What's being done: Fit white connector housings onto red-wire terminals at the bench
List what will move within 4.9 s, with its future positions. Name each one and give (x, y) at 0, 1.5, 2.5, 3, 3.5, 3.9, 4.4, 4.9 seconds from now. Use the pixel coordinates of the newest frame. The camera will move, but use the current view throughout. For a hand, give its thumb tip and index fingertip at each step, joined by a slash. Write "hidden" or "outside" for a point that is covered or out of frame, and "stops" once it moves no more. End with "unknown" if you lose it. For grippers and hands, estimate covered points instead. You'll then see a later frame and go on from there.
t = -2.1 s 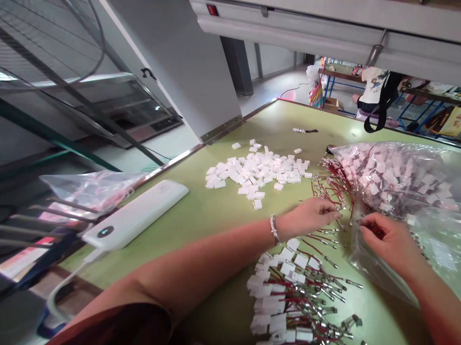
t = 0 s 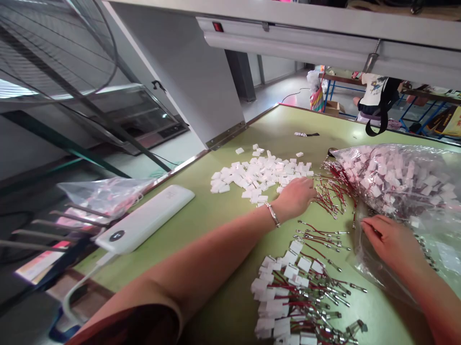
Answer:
red wire with metal terminals: (318, 194) (343, 224) hidden hidden hidden hidden hidden hidden
red wire with metal terminals: hidden hidden (332, 204) (326, 194) (344, 226) (344, 229) (327, 233) (327, 235)
left hand: (316, 196)/(313, 199) (341, 223)/(341, 230) (325, 203)/(326, 208) (325, 191)/(325, 198) (344, 226)/(337, 237) (342, 231)/(337, 241) (321, 201)/(321, 202) (310, 199)/(307, 205)
right hand: (365, 225)/(361, 226) (352, 229)/(347, 231) (384, 221)/(381, 226) (369, 228)/(371, 234) (354, 227)/(353, 228) (350, 232)/(350, 237) (344, 238)/(340, 240) (360, 227)/(356, 229)

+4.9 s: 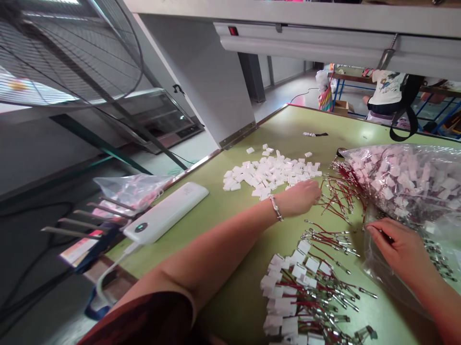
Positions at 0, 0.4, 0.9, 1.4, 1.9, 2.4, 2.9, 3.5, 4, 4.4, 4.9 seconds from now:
red wire with metal terminals: hidden (326, 185) (354, 229) hidden hidden hidden hidden hidden hidden hidden hidden
red wire with metal terminals: hidden hidden hidden hidden (345, 208) (353, 229) (347, 220) (351, 232) hidden hidden hidden
white connector housing: hidden hidden hidden hidden hidden hidden hidden hidden hidden (278, 198) (315, 226)
red wire with metal terminals: hidden hidden hidden hidden hidden hidden hidden hidden (344, 223) (338, 237) (327, 238)
left hand: (318, 199)/(315, 205) (320, 188)/(324, 194) (346, 224)/(352, 226) (342, 211)/(333, 222) (343, 211)/(340, 221) (348, 228)/(339, 238) (338, 225)/(339, 216) (331, 232)/(332, 241) (281, 202)/(271, 202) (277, 203)/(276, 206) (318, 218)/(314, 223)
right hand: (370, 230)/(365, 232) (367, 232)/(361, 233) (359, 235)/(357, 249) (389, 226)/(383, 230) (387, 226)/(384, 229) (361, 233)/(356, 238) (363, 231)/(358, 231) (364, 242)/(356, 230) (357, 234)/(352, 228) (347, 236)/(346, 241) (334, 243)/(333, 252)

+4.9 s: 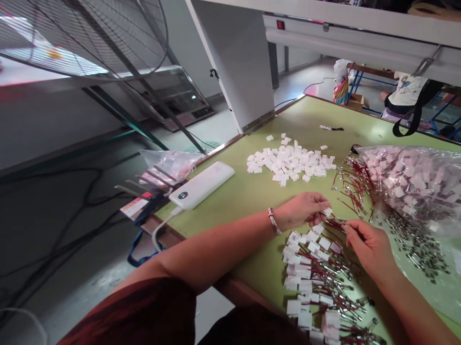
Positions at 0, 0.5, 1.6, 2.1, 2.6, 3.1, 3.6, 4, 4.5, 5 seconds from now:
white connector housing: (328, 212) (331, 226) (317, 228) stops
white connector housing: hidden hidden hidden hidden (313, 196) (328, 213) (332, 222) (322, 244) (325, 249) (325, 249)
red wire with metal terminals: hidden hidden hidden (341, 215) (337, 217) (336, 224) (338, 229) (335, 252) hidden hidden
white connector housing: hidden hidden hidden hidden hidden hidden hidden hidden (309, 186) (326, 206)
left hand: (332, 205)/(328, 209) (338, 222)/(332, 223) (308, 214)/(303, 221) (292, 184)/(284, 185) (317, 195)/(315, 194) (328, 214)/(332, 212) (332, 222)/(335, 222) (310, 182)/(312, 175) (309, 188)/(311, 185) (328, 208)/(330, 203)
right hand: (345, 227)/(343, 235) (339, 230)/(342, 242) (334, 225)/(333, 227) (347, 219)/(345, 220) (344, 223)/(344, 233) (337, 230)/(340, 244) (335, 231)/(337, 243) (330, 241)/(329, 254) (343, 221)/(342, 223) (346, 219)/(345, 221)

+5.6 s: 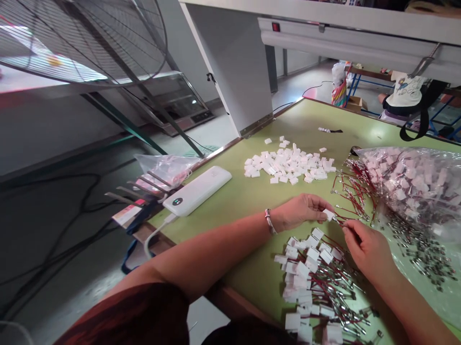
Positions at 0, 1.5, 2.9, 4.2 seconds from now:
white connector housing: (329, 215) (326, 237) hidden hidden
red wire with metal terminals: (341, 223) (339, 243) hidden hidden
white connector housing: hidden hidden (327, 215) (332, 234)
red wire with metal terminals: hidden hidden (336, 228) (342, 239)
right hand: (346, 229)/(341, 230) (335, 242)/(334, 251) (338, 232)/(334, 235) (333, 240)/(334, 250)

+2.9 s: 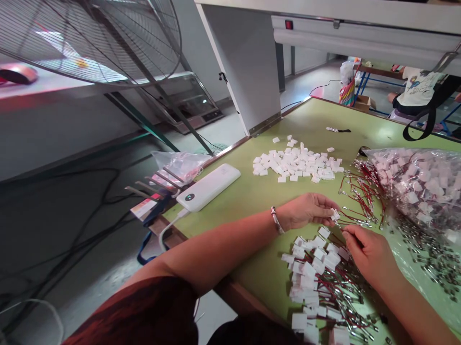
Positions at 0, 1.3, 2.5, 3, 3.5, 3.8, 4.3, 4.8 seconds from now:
white connector housing: (335, 216) (339, 235) hidden hidden hidden hidden hidden hidden
red wire with metal terminals: (344, 229) (350, 241) hidden hidden hidden hidden hidden hidden
white connector housing: hidden hidden (334, 210) (338, 220) (338, 228) (341, 221) (340, 228) (337, 231)
red wire with metal terminals: hidden hidden (347, 224) (346, 231) (346, 233) (348, 226) (347, 234) (347, 244)
left hand: (339, 215)/(338, 211) (338, 224)/(336, 218) (337, 212)/(336, 208) (337, 221)/(342, 220) (341, 231)/(342, 229) (345, 222)/(344, 220) (341, 227)/(343, 223) (293, 185)/(292, 186)
right hand: (346, 234)/(341, 237) (341, 241)/(341, 252) (353, 227)/(351, 233) (345, 233)/(350, 249) (345, 234)/(354, 249) (346, 231)/(349, 244) (343, 236)/(344, 248) (349, 222)/(348, 224)

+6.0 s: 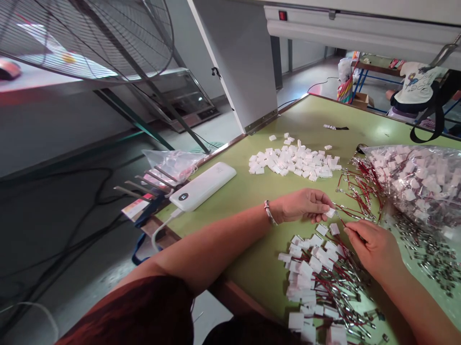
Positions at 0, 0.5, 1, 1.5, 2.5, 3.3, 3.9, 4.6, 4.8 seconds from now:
white connector housing: (331, 213) (333, 224) (330, 247) hidden hidden hidden hidden hidden hidden
red wire with metal terminals: (344, 225) (341, 231) (344, 252) hidden hidden hidden hidden hidden hidden
white connector housing: hidden hidden hidden hidden (333, 214) (338, 226) hidden hidden hidden
red wire with metal terminals: hidden hidden hidden (341, 213) (343, 224) (346, 231) hidden hidden hidden
red wire with metal terminals: hidden hidden hidden hidden hidden hidden (339, 210) (344, 217) (350, 214)
left hand: (333, 212)/(332, 211) (338, 225)/(334, 222) (318, 188)/(322, 182) (313, 189)/(317, 189) (337, 215)/(339, 212) (341, 227)/(344, 227) (307, 178)/(312, 179) (316, 188)/(316, 190) (315, 192)/(321, 190)
right hand: (349, 229)/(342, 230) (344, 230)/(339, 234) (337, 237)/(331, 240) (350, 219)/(348, 219) (346, 230)/(343, 234) (341, 230)/(343, 242) (346, 218)/(346, 218) (348, 222)/(346, 225) (352, 221)/(351, 227)

